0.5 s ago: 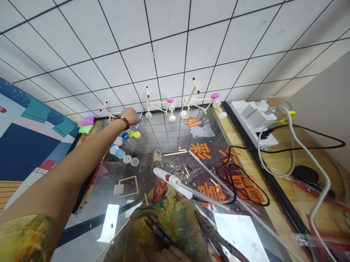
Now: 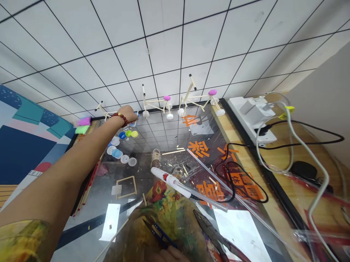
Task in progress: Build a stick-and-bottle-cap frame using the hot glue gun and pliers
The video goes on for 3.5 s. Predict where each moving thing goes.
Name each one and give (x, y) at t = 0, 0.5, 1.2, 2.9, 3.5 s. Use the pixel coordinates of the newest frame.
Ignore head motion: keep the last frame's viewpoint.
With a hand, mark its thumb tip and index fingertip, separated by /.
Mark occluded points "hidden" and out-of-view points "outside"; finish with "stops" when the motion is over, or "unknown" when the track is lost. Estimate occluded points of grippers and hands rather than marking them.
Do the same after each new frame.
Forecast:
short wooden stick: (137, 116) (124, 118) (129, 225) (129, 242) (128, 243)
red-handled pliers: (218, 239) (218, 239) (218, 239) outside outside
left hand: (137, 121)/(134, 122) (128, 122)/(125, 125) (134, 227)/(140, 226) (131, 233)/(138, 240) (131, 242)/(131, 256)

